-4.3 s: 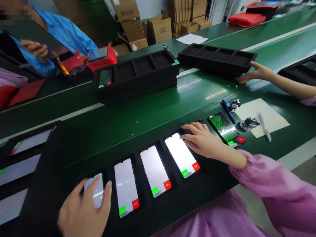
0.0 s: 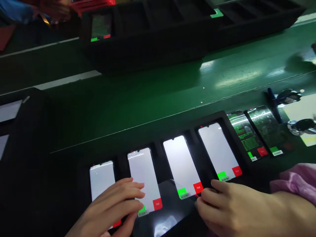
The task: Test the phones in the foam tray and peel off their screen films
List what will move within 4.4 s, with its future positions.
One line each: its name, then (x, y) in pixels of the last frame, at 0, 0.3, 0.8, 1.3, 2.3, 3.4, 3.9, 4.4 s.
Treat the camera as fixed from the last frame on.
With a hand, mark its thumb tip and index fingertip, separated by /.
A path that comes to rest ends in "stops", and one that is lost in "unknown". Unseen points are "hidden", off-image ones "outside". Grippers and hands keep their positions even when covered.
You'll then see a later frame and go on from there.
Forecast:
clear screen film: (182, 167) (180, 165) (175, 133) (180, 163) (183, 167) stops
clear screen film: (145, 178) (145, 178) (145, 178) (145, 178) (145, 178) (136, 153) (143, 182) (145, 180)
left hand: (131, 202)/(143, 204) (126, 167)/(130, 160) (128, 161)/(126, 156) (131, 159)/(130, 154) outside (90, 173)/(91, 172) unknown
right hand: (205, 219)/(209, 218) (196, 187)/(201, 194) (188, 128)/(190, 128) (191, 167)/(188, 173) outside (137, 160)/(144, 159) (147, 194)/(147, 201) outside

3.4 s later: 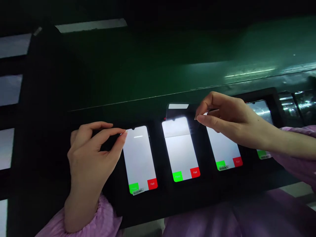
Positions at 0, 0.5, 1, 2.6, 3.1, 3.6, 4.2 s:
clear screen film: (178, 118) (181, 150) stops
right hand: (198, 119)/(202, 120) (198, 159)/(196, 166) (165, 210)/(154, 206) (265, 187)/(247, 167) (257, 156)/(245, 141) (293, 132)/(266, 124) outside/(300, 149)

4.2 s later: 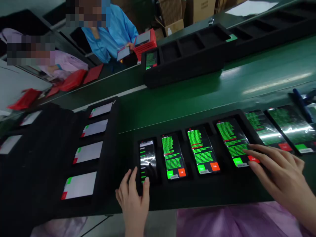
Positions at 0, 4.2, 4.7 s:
right hand: (250, 162)/(241, 153) (248, 159)/(239, 153) (224, 168)/(218, 159)

